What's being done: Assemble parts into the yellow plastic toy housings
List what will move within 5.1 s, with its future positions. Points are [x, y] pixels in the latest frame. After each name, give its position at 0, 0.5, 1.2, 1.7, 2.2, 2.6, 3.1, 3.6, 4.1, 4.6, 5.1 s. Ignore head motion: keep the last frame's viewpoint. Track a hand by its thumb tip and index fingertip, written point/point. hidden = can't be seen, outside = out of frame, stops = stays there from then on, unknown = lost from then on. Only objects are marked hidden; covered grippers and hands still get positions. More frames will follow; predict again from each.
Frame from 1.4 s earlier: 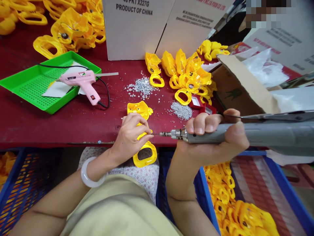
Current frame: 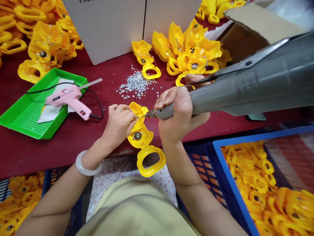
grey electric screwdriver: [231, 90] [238, 68] [231, 64] [217, 65] [168, 63] [140, 76] [250, 120] [267, 141] [287, 166] stops
yellow plastic toy housing: [141, 136] [141, 136] [140, 135] [140, 135] [142, 140] [143, 139] [139, 140] [137, 138] [137, 142] [133, 144] [133, 143]
left hand: [136, 118]/[134, 121] [135, 118]/[134, 123] [134, 120]/[132, 127] [135, 119]/[133, 126] [134, 120]/[133, 127] [134, 123]/[133, 128] [126, 125]/[128, 124] [114, 138]/[120, 134] [116, 143]/[122, 135] [118, 148]/[124, 145] [129, 143]/[130, 144]
right hand: [181, 86]/[185, 70] [160, 88]/[157, 93] [147, 88]/[147, 101] [145, 90]/[144, 105] [135, 92]/[141, 92] [130, 96]/[137, 89] [206, 104]/[214, 99] unknown

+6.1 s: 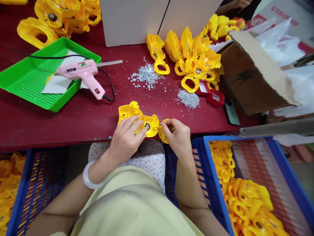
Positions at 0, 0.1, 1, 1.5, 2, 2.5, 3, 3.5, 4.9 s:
yellow plastic toy housing: [147, 125] [147, 126] [147, 124] [146, 123] [146, 122] [146, 122] [148, 122] [150, 121] [152, 120]
left hand: [145, 133]/[146, 129] [147, 135]/[146, 132] [150, 133]/[147, 134] [147, 132]/[146, 133] [149, 131]/[147, 133] [148, 131]/[147, 134] [149, 130]/[148, 131] [150, 132]/[151, 130] [140, 129]/[151, 123]
right hand: [162, 124]/[162, 128] [163, 125]/[163, 128] [160, 127]/[162, 132] [160, 124]/[161, 130] [159, 123]/[160, 128] [159, 122]/[160, 127] [163, 125]/[160, 126] [166, 129]/[159, 125] [163, 129]/[155, 125]

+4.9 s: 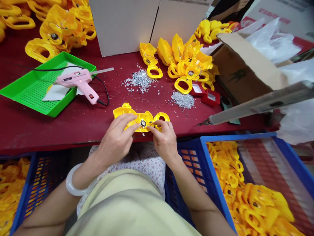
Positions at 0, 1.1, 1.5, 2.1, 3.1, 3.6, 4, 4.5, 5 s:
yellow plastic toy housing: [142, 121] [133, 136] [126, 132] [126, 132] [107, 136] [42, 147] [23, 149] stops
pink hot glue gun: [78, 80] [78, 80] [78, 80] [78, 80] [78, 80] [79, 86] [80, 88] [88, 116] [86, 117]
left hand: [129, 130]/[140, 124] [140, 148]/[137, 135] [136, 134]/[135, 123] [143, 133]/[143, 123] [133, 132]/[135, 133] [71, 129]/[76, 130] [52, 125]/[56, 127] stops
right hand: [154, 130]/[147, 126] [158, 134]/[150, 133] [137, 114]/[136, 112] [159, 129]/[157, 131] [141, 124]/[140, 123] [76, 93]/[86, 98] [74, 98]/[83, 103] [91, 128]/[97, 137] [89, 130]/[98, 137]

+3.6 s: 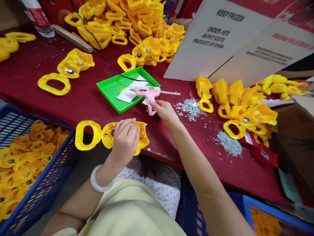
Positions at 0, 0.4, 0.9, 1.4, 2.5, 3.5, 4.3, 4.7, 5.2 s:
yellow plastic toy housing: [114, 134] [102, 129] [101, 129] [100, 129] [101, 128] [100, 128] [111, 132] stops
pink hot glue gun: [149, 94] [157, 99] [158, 125] [155, 126] [158, 126] [162, 117] [147, 95] stops
left hand: [138, 129]/[141, 132] [127, 120]/[129, 123] [125, 119]/[127, 120] [125, 119]/[128, 120] [125, 118]/[128, 120] [125, 119]/[127, 120] [137, 132]/[140, 132] [141, 134]/[143, 132] [138, 132]/[143, 133]
right hand: [147, 100]/[148, 105] [150, 106]/[150, 111] [154, 135]/[153, 145] [151, 136]/[152, 145] [154, 137]/[158, 145] [154, 128]/[155, 130] [147, 129]/[148, 129] [146, 135]/[146, 135] [146, 136]/[147, 138]

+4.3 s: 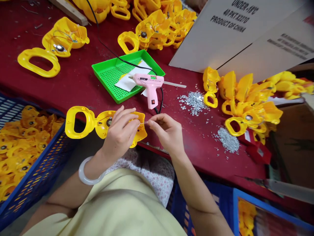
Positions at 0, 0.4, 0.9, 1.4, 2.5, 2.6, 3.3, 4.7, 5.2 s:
left hand: [137, 125]/[141, 125] [141, 128]/[144, 126] [138, 126]/[144, 126] [138, 126]/[143, 126] [139, 132]/[142, 132] [141, 139]/[141, 133] [143, 148]/[140, 129] [123, 144]/[126, 122] [124, 144]/[128, 122]
right hand: [148, 122]/[149, 122] [147, 128]/[147, 128] [146, 130]/[147, 132] [146, 130]/[146, 132] [144, 127]/[146, 123] [144, 127]/[146, 122] [143, 128]/[137, 120] [156, 132]/[153, 126] [155, 134]/[151, 129]

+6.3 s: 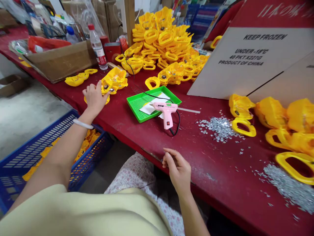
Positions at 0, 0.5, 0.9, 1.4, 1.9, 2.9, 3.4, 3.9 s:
yellow plastic toy housing: [108, 85] [156, 101] stops
yellow plastic toy housing: [308, 157] [308, 157] [308, 157] [308, 157] outside [196, 176] [202, 170] [207, 173]
left hand: [110, 89]/[100, 82] [121, 85]/[113, 79] [151, 122]/[148, 106] [163, 136]/[161, 130] [167, 138]/[168, 136] [198, 165]/[193, 166] [203, 166]/[206, 161] [208, 165]/[204, 166]
right hand: [167, 153]/[163, 151] [163, 152]/[158, 150] [218, 141]/[212, 136] outside outside [224, 179]/[218, 173] [216, 174]/[210, 171] [211, 198]/[206, 189]

